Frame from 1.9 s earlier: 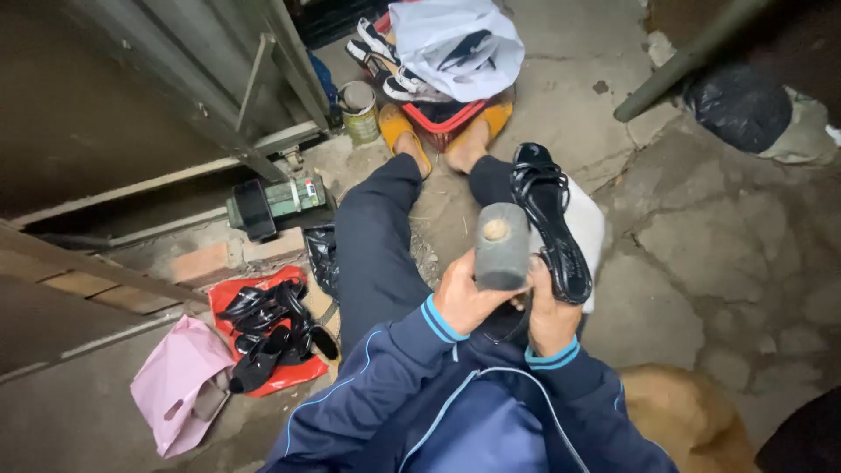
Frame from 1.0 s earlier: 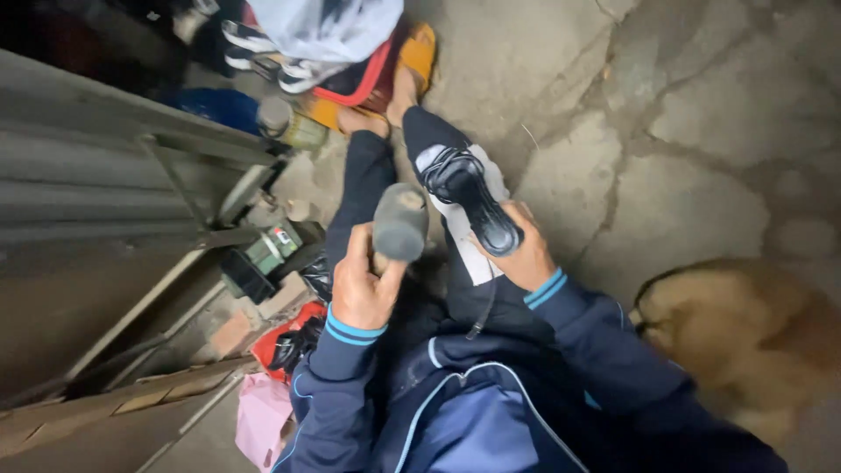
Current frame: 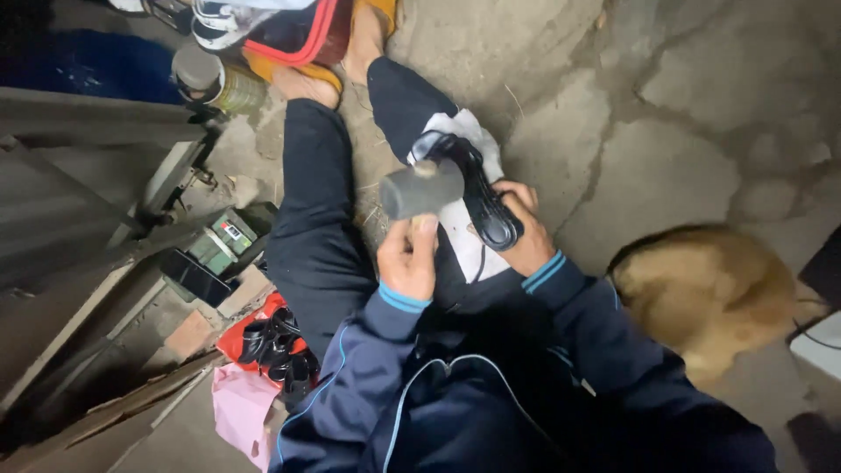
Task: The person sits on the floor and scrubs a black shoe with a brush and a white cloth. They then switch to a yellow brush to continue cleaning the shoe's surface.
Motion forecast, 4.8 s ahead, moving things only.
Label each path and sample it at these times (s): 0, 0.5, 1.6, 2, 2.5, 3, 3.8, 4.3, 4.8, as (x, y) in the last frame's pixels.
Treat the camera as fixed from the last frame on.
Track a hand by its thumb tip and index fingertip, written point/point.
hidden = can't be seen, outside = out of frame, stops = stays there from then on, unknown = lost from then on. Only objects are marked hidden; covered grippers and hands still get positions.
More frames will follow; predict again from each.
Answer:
black strappy heeled sandal: (476, 188) (510, 219) (518, 229) (520, 228) (496, 194) (472, 168) (470, 171) stops
gray rubber mallet with wooden handle: (422, 194) (445, 194) (464, 180) (438, 173) (420, 195) (437, 201) (454, 221) (458, 227) (474, 242)
left hand: (432, 222)/(431, 240) (447, 222)/(449, 231) (458, 204)/(444, 185) (443, 202)/(430, 193) (429, 218)/(423, 208) (439, 223)/(440, 232) (452, 245)/(440, 244) (460, 252)/(443, 246) (474, 256)/(460, 267)
right hand: (472, 228)/(493, 212) (508, 263)/(537, 220) (512, 271)/(535, 240) (507, 270)/(548, 229) (488, 234)/(528, 201) (467, 215)/(491, 192) (471, 214)/(486, 195) (473, 217)/(487, 191) (480, 211)/(487, 200)

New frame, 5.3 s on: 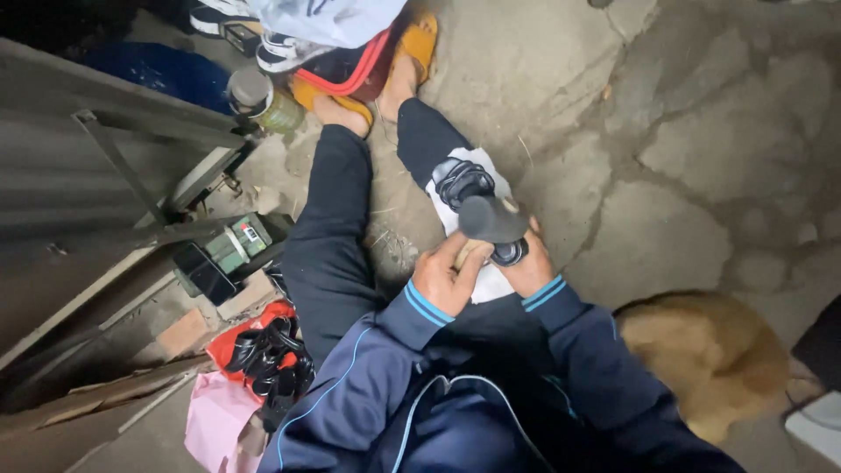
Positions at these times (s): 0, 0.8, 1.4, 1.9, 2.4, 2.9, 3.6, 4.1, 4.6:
black strappy heeled sandal: (473, 194) (506, 239) (505, 238) (511, 247) (520, 251) (516, 253) (518, 243) (512, 240) (487, 209)
gray rubber mallet with wooden handle: (490, 225) (464, 214) (472, 218) (484, 214) (482, 205) (470, 198) (448, 213) (459, 229) (432, 214)
left hand: (482, 249)/(483, 246) (463, 242)/(458, 226) (473, 236)/(468, 238) (479, 233)/(469, 232) (477, 230)/(470, 227) (463, 216)/(456, 202) (444, 234)/(446, 233) (455, 248)/(449, 262) (434, 235)/(438, 250)
right hand: (477, 251)/(502, 212) (493, 270)/(513, 249) (493, 266)/(511, 243) (493, 273)/(521, 237) (505, 284)/(537, 244) (505, 288)/(543, 253) (502, 278)/(525, 264) (498, 274)/(520, 264) (476, 244)/(502, 232)

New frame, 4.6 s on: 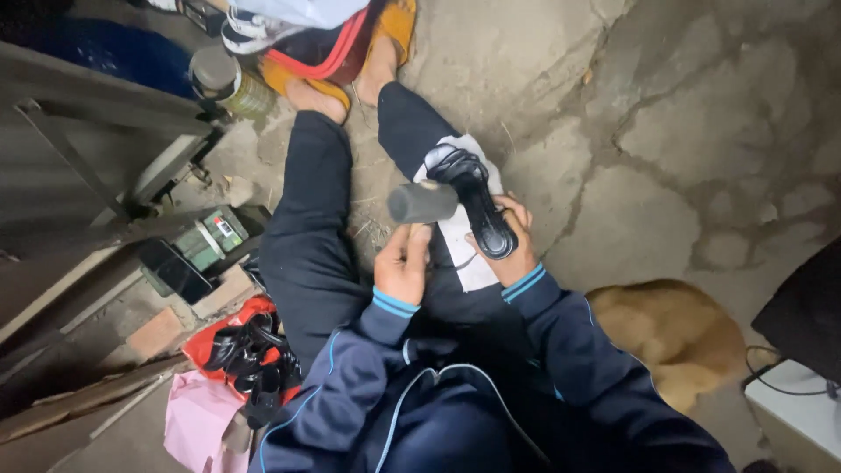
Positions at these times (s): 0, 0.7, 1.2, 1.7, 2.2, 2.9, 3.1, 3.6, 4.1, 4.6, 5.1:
black strappy heeled sandal: (476, 201) (468, 197) (469, 189) (493, 193) (572, 290) (515, 215) (516, 204) (514, 190) (546, 261) (543, 257) (551, 270)
gray rubber mallet with wooden handle: (422, 208) (467, 252) (474, 236) (451, 260) (500, 364) (506, 293) (506, 288) (535, 242) (539, 223) (549, 212) (536, 222)
left hand: (424, 230)/(428, 245) (459, 272)/(457, 274) (471, 254)/(448, 280) (449, 285)/(437, 297) (470, 389)/(481, 379) (497, 312)/(476, 336) (490, 309)/(487, 310) (518, 269)/(485, 292) (523, 258)/(503, 267) (535, 245)/(525, 231) (519, 258)/(514, 242)
right hand: (465, 236)/(491, 224) (470, 231)/(484, 222) (469, 234)/(487, 207) (489, 237)/(515, 211) (566, 345)/(646, 307) (516, 254)/(565, 215) (512, 253)/(548, 216) (517, 242)/(553, 220) (530, 271)/(561, 245) (528, 286)/(560, 250) (536, 296)/(562, 257)

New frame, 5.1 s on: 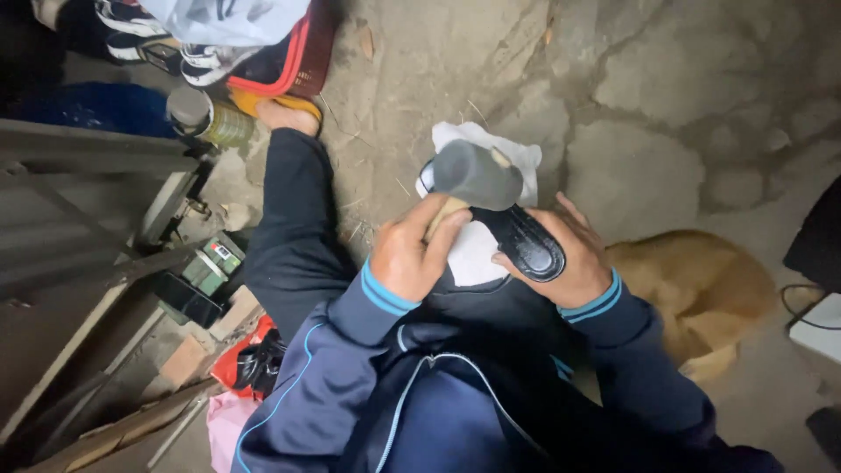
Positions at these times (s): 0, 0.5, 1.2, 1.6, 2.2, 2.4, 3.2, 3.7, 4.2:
black strappy heeled sandal: (509, 227) (516, 230) (506, 218) (521, 215) (524, 205) (514, 204) (461, 161) (457, 157) (452, 155)
gray rubber mallet with wooden handle: (473, 180) (467, 188) (435, 165) (425, 162) (415, 174) (424, 179) (414, 183) (442, 202) (458, 208)
left hand: (462, 218)/(458, 205) (458, 225)/(458, 217) (431, 190)/(417, 188) (425, 192)/(410, 188) (418, 199)/(411, 199) (425, 207)/(414, 200) (419, 207)/(416, 204) (440, 233)/(433, 245) (454, 238)/(441, 228)
right hand: (499, 256)/(517, 213) (503, 261)/(525, 213) (502, 262)/(527, 210) (517, 262)/(542, 204) (523, 246)/(550, 192) (512, 244)/(538, 191) (455, 205)/(483, 156) (458, 194)/(483, 152) (464, 205)/(482, 161)

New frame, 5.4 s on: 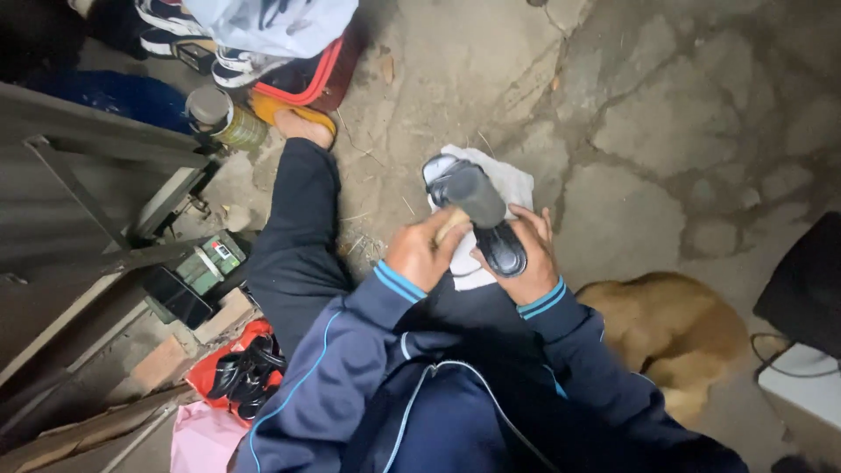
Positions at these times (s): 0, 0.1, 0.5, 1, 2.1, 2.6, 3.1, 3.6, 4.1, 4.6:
gray rubber mallet with wooden handle: (470, 200) (457, 183) (459, 196) (447, 212) (453, 205) (453, 216) (466, 223) (468, 226) (464, 231) (465, 221)
left hand: (469, 225)/(460, 207) (455, 212)/(444, 195) (459, 220)/(450, 207) (448, 236)/(434, 222) (451, 235)/(448, 225) (453, 246)/(447, 233) (464, 252)/(462, 231) (464, 252)/(464, 232) (465, 252)/(457, 245) (466, 240)/(461, 235)
right hand: (473, 252)/(500, 234) (475, 250)/(502, 230) (474, 249)/(500, 231) (477, 252)/(505, 216) (486, 267)/(505, 223) (483, 269)/(504, 226) (486, 265)/(506, 222) (488, 267)/(504, 225) (484, 263)/(509, 220) (488, 265)/(516, 223)

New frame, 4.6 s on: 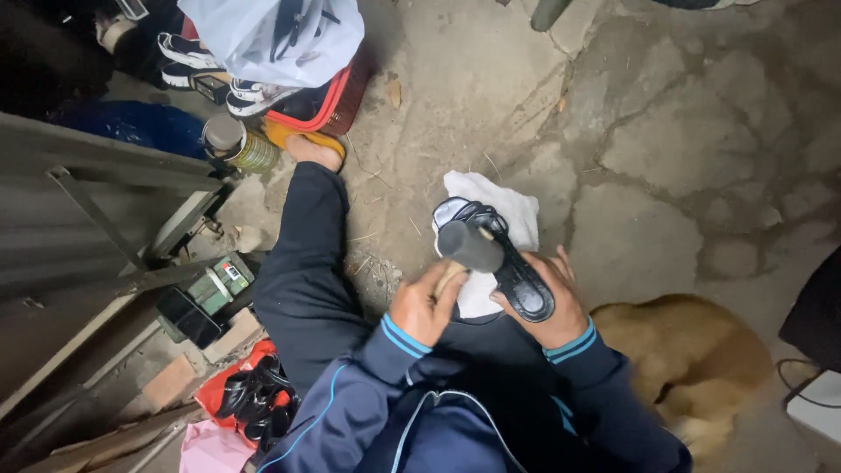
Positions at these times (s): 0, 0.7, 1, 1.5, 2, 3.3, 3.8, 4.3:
black strappy heeled sandal: (506, 260) (516, 261) (542, 243) (517, 229) (496, 287) (506, 164) hidden hidden
gray rubber mallet with wooden handle: (468, 251) (469, 224) (343, 266) (314, 380) (299, 381) (327, 305) (338, 323) (338, 323)
yellow shoe brush with black bristles: hidden hidden (323, 402) (323, 402) (323, 402) (323, 402) (332, 402) (344, 394)
left hand: (467, 272)/(463, 266) (471, 250)/(460, 237) (337, 305)/(345, 292) (314, 394)/(324, 390) (303, 392)/(323, 394) (347, 342)/(324, 326) (356, 389)/(357, 406) (362, 387)/(341, 397)
right hand: (492, 295)/(520, 253) (505, 297)/(528, 254) (545, 282)/(576, 257) (555, 292)/(560, 267) (500, 340)/(524, 293) (567, 214)/(547, 192) unknown

